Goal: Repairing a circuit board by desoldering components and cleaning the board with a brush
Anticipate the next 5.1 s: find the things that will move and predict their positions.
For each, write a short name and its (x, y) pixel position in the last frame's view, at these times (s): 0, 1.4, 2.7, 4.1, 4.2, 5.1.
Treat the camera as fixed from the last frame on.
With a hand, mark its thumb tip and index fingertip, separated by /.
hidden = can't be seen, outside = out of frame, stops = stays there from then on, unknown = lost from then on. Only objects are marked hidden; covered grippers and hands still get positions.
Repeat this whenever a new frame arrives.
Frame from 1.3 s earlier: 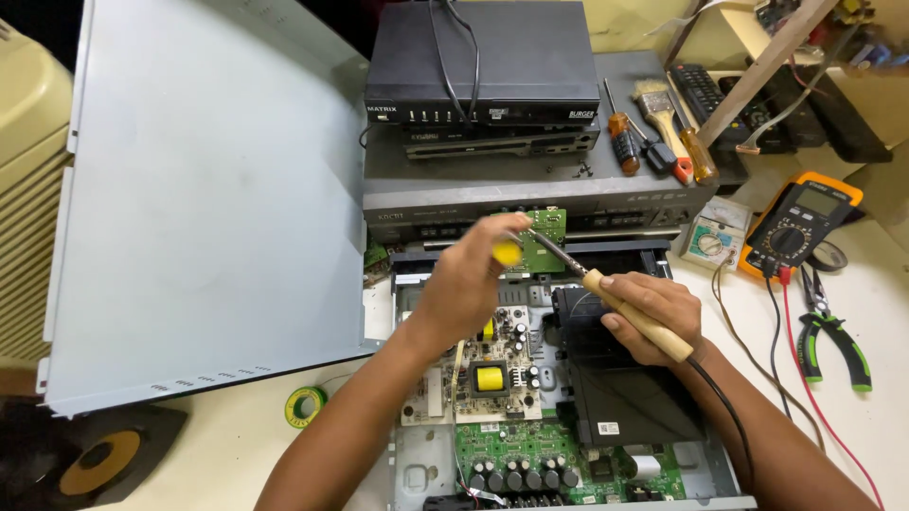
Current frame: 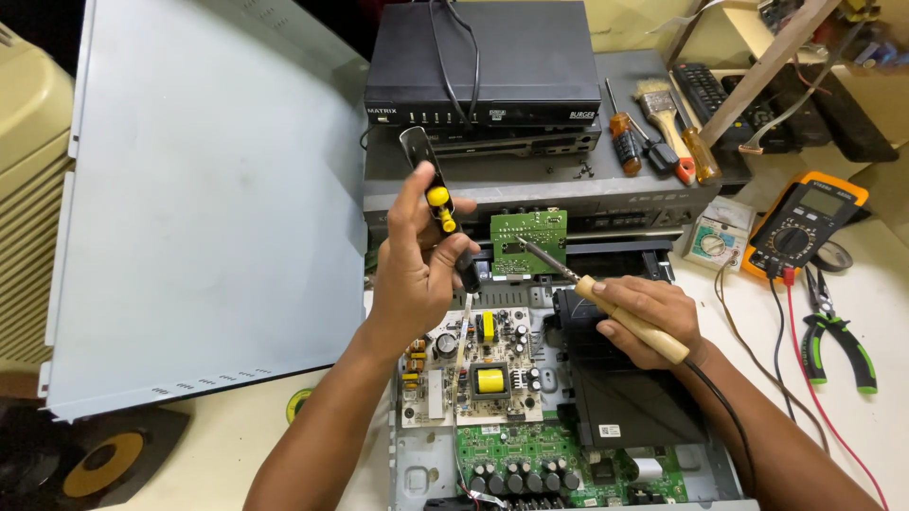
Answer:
black and yellow desoldering pump: (443, 213) (447, 242) (469, 239) (453, 211) stops
left hand: (457, 234)/(419, 171) (463, 250)/(456, 221) (500, 246)/(477, 200) (478, 230)/(427, 170) (473, 225)/(440, 174) (465, 228)/(457, 203)

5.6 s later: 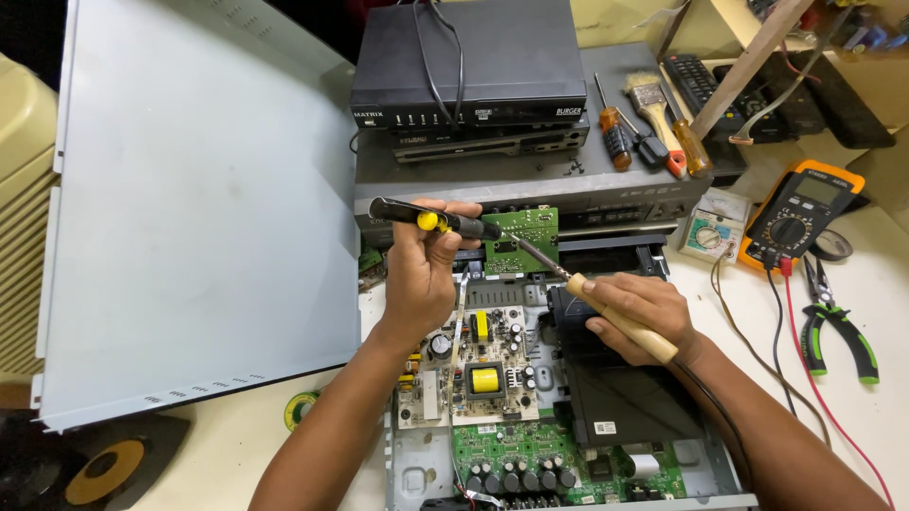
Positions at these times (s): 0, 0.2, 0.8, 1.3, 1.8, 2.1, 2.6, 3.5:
black and yellow desoldering pump: (438, 221) (440, 222) (518, 297) (422, 206) (431, 211) (432, 212) (433, 213) (454, 239)
left hand: (453, 232)/(444, 208) (454, 232)/(447, 208) (516, 283)/(523, 260) (443, 222)/(366, 159) (451, 229)/(415, 185) (454, 228)/(422, 190) (448, 225)/(405, 170) (476, 248)/(469, 223)

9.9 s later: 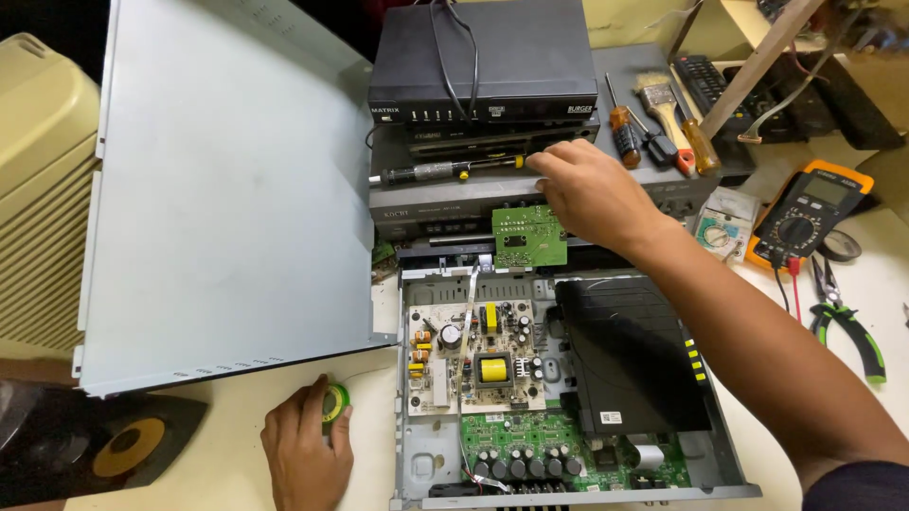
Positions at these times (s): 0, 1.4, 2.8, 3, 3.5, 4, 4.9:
neon yellow toothbrush: hidden hidden (553, 236) (563, 231) (548, 244) (544, 216) (546, 234)
left hand: (346, 410)/(324, 377) (354, 409)/(333, 379) (499, 266)/(485, 244) (498, 266)/(490, 247) (499, 266)/(490, 256) (498, 264)/(486, 266) (496, 264)/(485, 267)
right hand: (544, 182)/(533, 164) (730, 395)/(722, 357) (588, 247)/(585, 243) (594, 245)/(592, 241) (585, 247)/(591, 257) (583, 224)/(588, 232) (570, 231)/(580, 228)

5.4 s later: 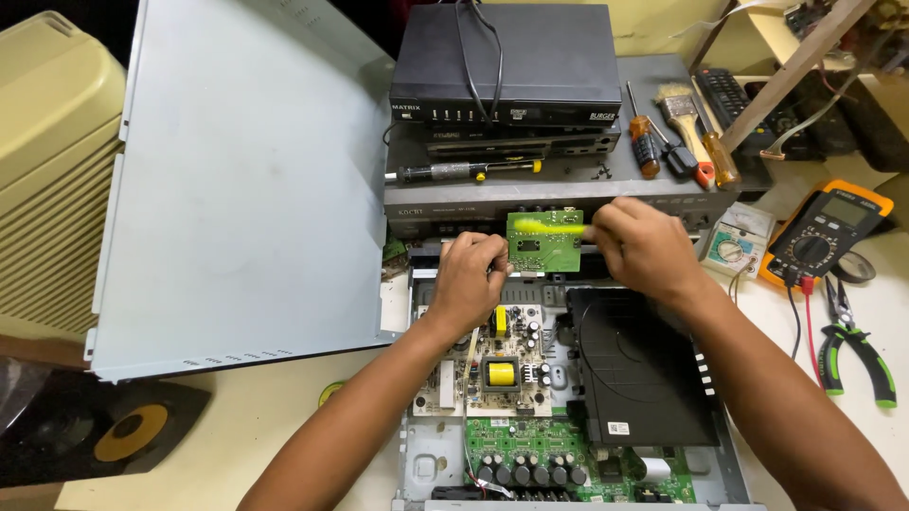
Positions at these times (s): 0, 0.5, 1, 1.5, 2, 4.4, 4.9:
neon yellow toothbrush: (564, 229) (566, 213) (559, 228) (700, 240) (577, 249) (637, 170) (637, 170)
green spool of solder wire: (331, 393) (331, 393) (331, 393) (331, 393) (331, 393) (346, 398) (345, 409)
left hand: (509, 270)/(497, 273) (511, 268)/(496, 272) (509, 269)/(496, 273) (504, 280)/(499, 274) (514, 304)/(525, 265) (362, 404)/(351, 368) (360, 414)/(347, 379)
right hand: (594, 226)/(603, 228) (592, 219)/(600, 225) (587, 231)/(593, 230) (715, 274)/(720, 268) (613, 257)/(622, 259) unknown

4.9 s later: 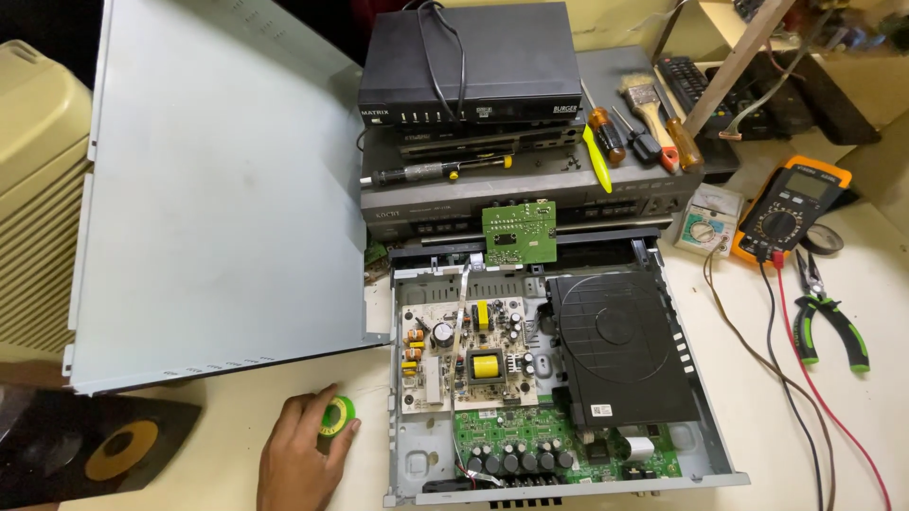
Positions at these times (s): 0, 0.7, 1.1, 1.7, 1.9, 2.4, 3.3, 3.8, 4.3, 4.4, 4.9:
wooden-handled soldering iron: hidden (808, 361) (895, 344) (675, 263) (634, 236) (614, 202) (613, 282) (658, 241) (625, 247) (613, 248) (597, 246)
green spool of solder wire: (335, 416) (329, 434) (360, 400) (429, 326) hidden hidden hidden hidden hidden hidden hidden
left hand: (351, 420)/(335, 386) (340, 423)/(333, 413) (334, 414)/(328, 425) (456, 294)/(461, 283) (466, 243)/(468, 236) (484, 241)/(488, 241) (563, 314)/(562, 318) (531, 287)/(532, 285) (473, 236)/(471, 238) (471, 236)/(468, 238) (471, 227)/(468, 228)

